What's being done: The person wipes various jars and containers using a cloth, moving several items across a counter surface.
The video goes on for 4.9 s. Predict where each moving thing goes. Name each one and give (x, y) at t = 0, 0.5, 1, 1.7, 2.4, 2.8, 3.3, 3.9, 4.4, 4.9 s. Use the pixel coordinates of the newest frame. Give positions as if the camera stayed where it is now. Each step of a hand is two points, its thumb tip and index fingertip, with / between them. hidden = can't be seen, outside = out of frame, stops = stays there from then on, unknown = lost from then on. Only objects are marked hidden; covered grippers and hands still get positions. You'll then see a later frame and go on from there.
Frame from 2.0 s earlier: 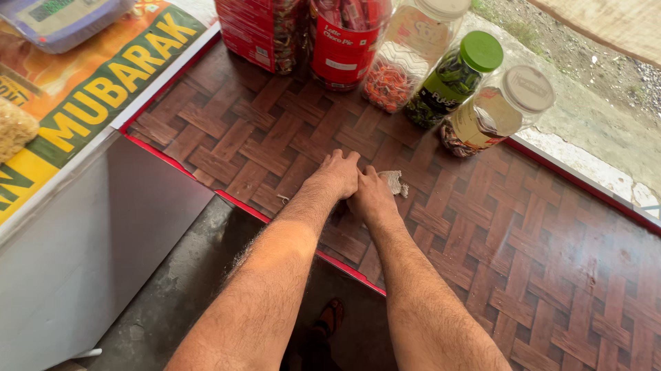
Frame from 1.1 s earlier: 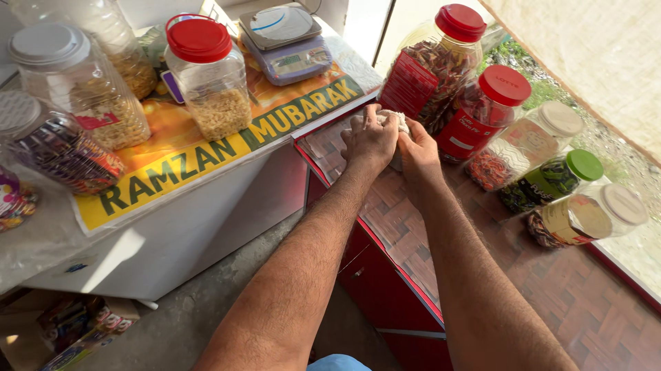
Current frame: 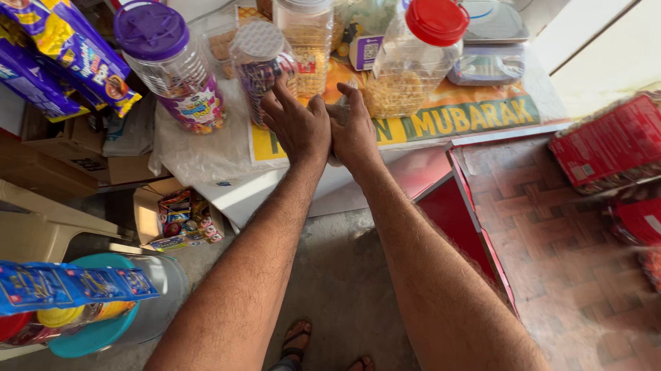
grey wiping cloth: (336, 129) (298, 124) (303, 138) (301, 147) (466, 198) (561, 291) outside (649, 248) (640, 246) (646, 246)
white-lidded jar of dark purple candies: (264, 74) (259, 63) (276, 70) (296, 85) (516, 134) (628, 254) (595, 279) (587, 285) (578, 283) (565, 279)
left hand: (312, 98)/(283, 72) (289, 70)/(236, 28) (297, 63)/(252, 32) (315, 85)/(273, 40) (519, 141)/(508, 79) (637, 262)/(623, 201) (637, 286)/(642, 233) (610, 276)/(632, 237) (606, 274)/(638, 234) (605, 265)/(631, 235)
right hand: (325, 118)/(343, 85) (280, 101)/(286, 46) (280, 104)/(299, 51) (288, 109)/(320, 57) (484, 151)/(562, 125) (611, 260)/outside outside (634, 265)/(640, 267) (619, 269)/(624, 272) (629, 278)/(650, 268)

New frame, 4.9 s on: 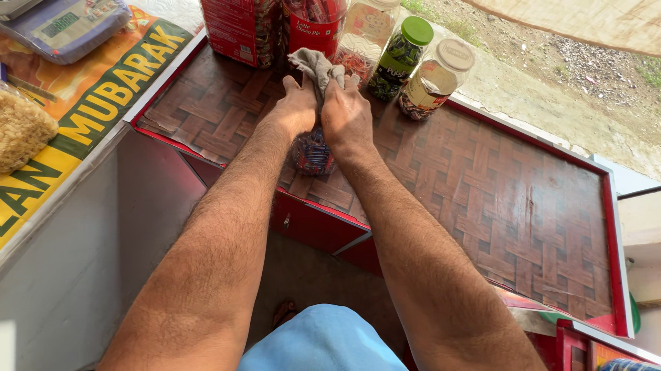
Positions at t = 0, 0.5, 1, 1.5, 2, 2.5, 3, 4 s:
grey wiping cloth: (318, 70) (332, 58) (324, 69) (331, 73) (339, 62) (359, 62) (340, 59) (295, 28)
white-lidded jar of dark purple candies: (313, 139) (330, 131) (325, 130) (324, 128) (330, 130) (331, 117) (312, 104) (308, 112)
left hand: (317, 106)/(311, 69) (352, 116)/(330, 60) (339, 121)/(322, 77) (340, 117)/(322, 79) (344, 115)/(321, 72) (354, 111)/(317, 66) (325, 97)/(309, 49) (316, 59)/(302, 49)
right hand: (334, 100)/(336, 82) (355, 71)/(353, 37) (345, 83)/(339, 52) (336, 95)/(344, 80) (341, 83)/(348, 75) (370, 83)/(372, 78) (342, 93)/(341, 82) (330, 65)/(319, 71)

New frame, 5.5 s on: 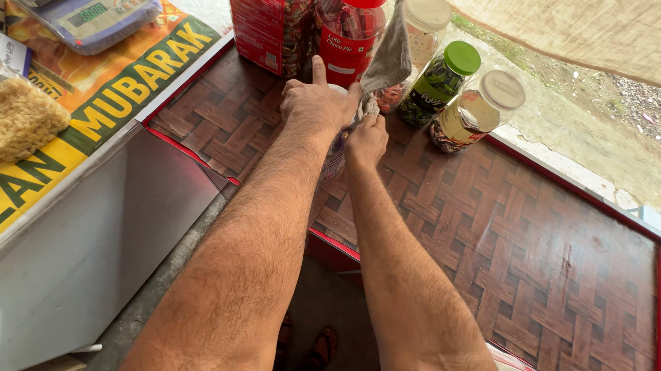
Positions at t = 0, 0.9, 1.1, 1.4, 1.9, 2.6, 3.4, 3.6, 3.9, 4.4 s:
grey wiping cloth: (384, 70) (355, 114) (351, 56) (351, 71) (366, 131) (320, 54) (316, 59) (343, 58) (340, 75) (369, 121)
white-lidded jar of dark purple candies: (335, 134) (326, 106) (313, 103) (314, 118) (304, 119) (317, 126) (318, 124) (325, 128) (320, 130) (358, 114)
left hand: (355, 85)/(314, 61) (351, 93)/(299, 62) (337, 81)/(285, 64) (331, 87)/(307, 56) (339, 106)/(297, 56) (354, 131)/(324, 63) (342, 101)/(311, 61) (334, 115)/(313, 64) (339, 110)/(303, 66) (371, 105)/(317, 64)
right hand: (371, 109)/(367, 107) (354, 120)/(352, 113) (349, 100)/(353, 95) (358, 95)/(356, 99) (348, 123)/(354, 138) (319, 67)/(328, 49) (325, 80)/(323, 71) (339, 76)/(344, 66) (344, 109)/(357, 94) (367, 135)/(388, 102)

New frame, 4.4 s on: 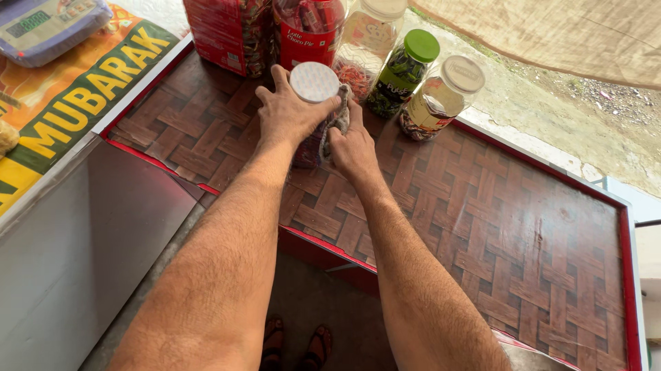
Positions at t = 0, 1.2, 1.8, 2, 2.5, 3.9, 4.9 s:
grey wiping cloth: (338, 117) (549, 118) (553, 86) (554, 87) (477, 146) (239, 96) outside
white-lidded jar of dark purple candies: (312, 113) (523, 117) (536, 79) (537, 78) (528, 84) (475, 138) (475, 138)
left hand: (337, 101)/(278, 64) (509, 107)/(470, 94) (525, 74)/(485, 71) (525, 72)/(487, 72) (494, 103)/(461, 96) (257, 95)/(217, 78) outside
right hand: (336, 132)/(354, 96) (494, 145)/(548, 112) (506, 111)/(554, 79) (505, 109)/(551, 82) (475, 137)/(495, 125) (244, 132)/(236, 135) outside

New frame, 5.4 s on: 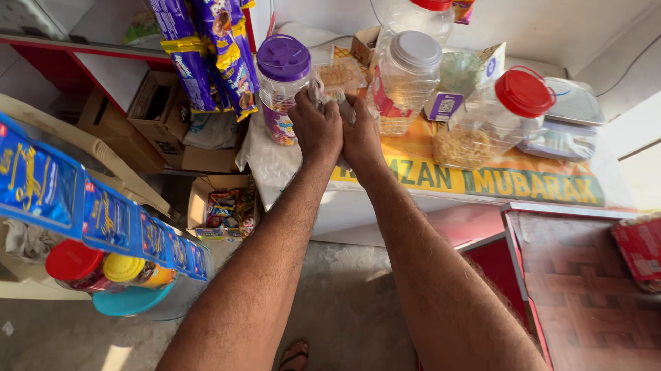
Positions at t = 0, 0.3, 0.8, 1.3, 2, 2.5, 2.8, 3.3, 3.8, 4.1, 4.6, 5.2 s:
grey wiping cloth: (330, 99) (336, 65) (314, 81) (347, 97) (654, 301) outside outside outside outside outside outside outside
purple-lidded candy jar: (283, 88) (289, 82) (292, 98) (320, 106) (551, 245) (611, 326) (588, 328) (572, 321) (579, 331) (577, 331) (577, 337) (572, 331)
left hand: (331, 102)/(306, 87) (303, 75)/(264, 47) (310, 86)/(260, 51) (343, 99)/(300, 62) (628, 292)/(604, 213) outside outside outside outside outside outside outside
right hand: (335, 114)/(344, 99) (308, 79)/(324, 49) (292, 115)/(326, 58) (329, 106)/(352, 76) (621, 286)/outside outside outside outside outside outside outside outside

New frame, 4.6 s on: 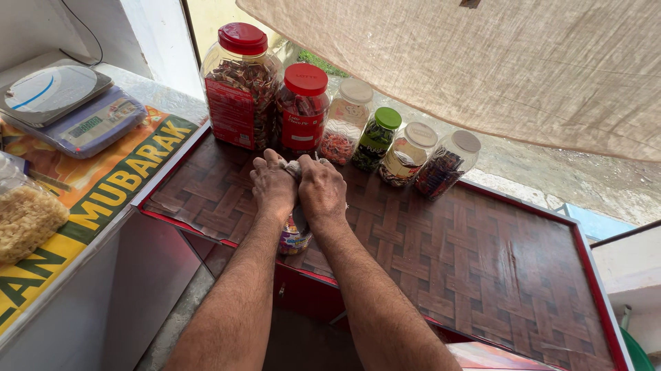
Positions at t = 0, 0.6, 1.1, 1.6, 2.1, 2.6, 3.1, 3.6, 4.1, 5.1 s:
grey wiping cloth: (295, 177) (299, 175) (299, 178) (281, 166) (286, 167) (288, 174) (297, 169) (304, 159) (317, 197) (296, 161)
purple-lidded candy jar: (294, 211) (297, 208) (293, 208) (294, 210) (293, 209) (290, 212) (285, 215) (290, 209) (294, 199) (277, 195)
left hand: (293, 174)/(276, 160) (287, 162)/(283, 162) (286, 161)/(286, 159) (300, 166)/(290, 159) (263, 161)/(273, 157) (259, 154)/(281, 163) (256, 154)/(273, 168) (305, 158)/(293, 148) (314, 173)/(286, 152) (279, 154)/(262, 148)
right hand: (308, 169)/(306, 174) (301, 169)/(312, 163) (306, 197)/(301, 171) (290, 162)/(286, 150) (290, 157)/(300, 155) (288, 180)/(288, 172) (285, 187)/(295, 178) (303, 163)/(314, 149) (321, 194)/(319, 199) (306, 167)/(303, 167)

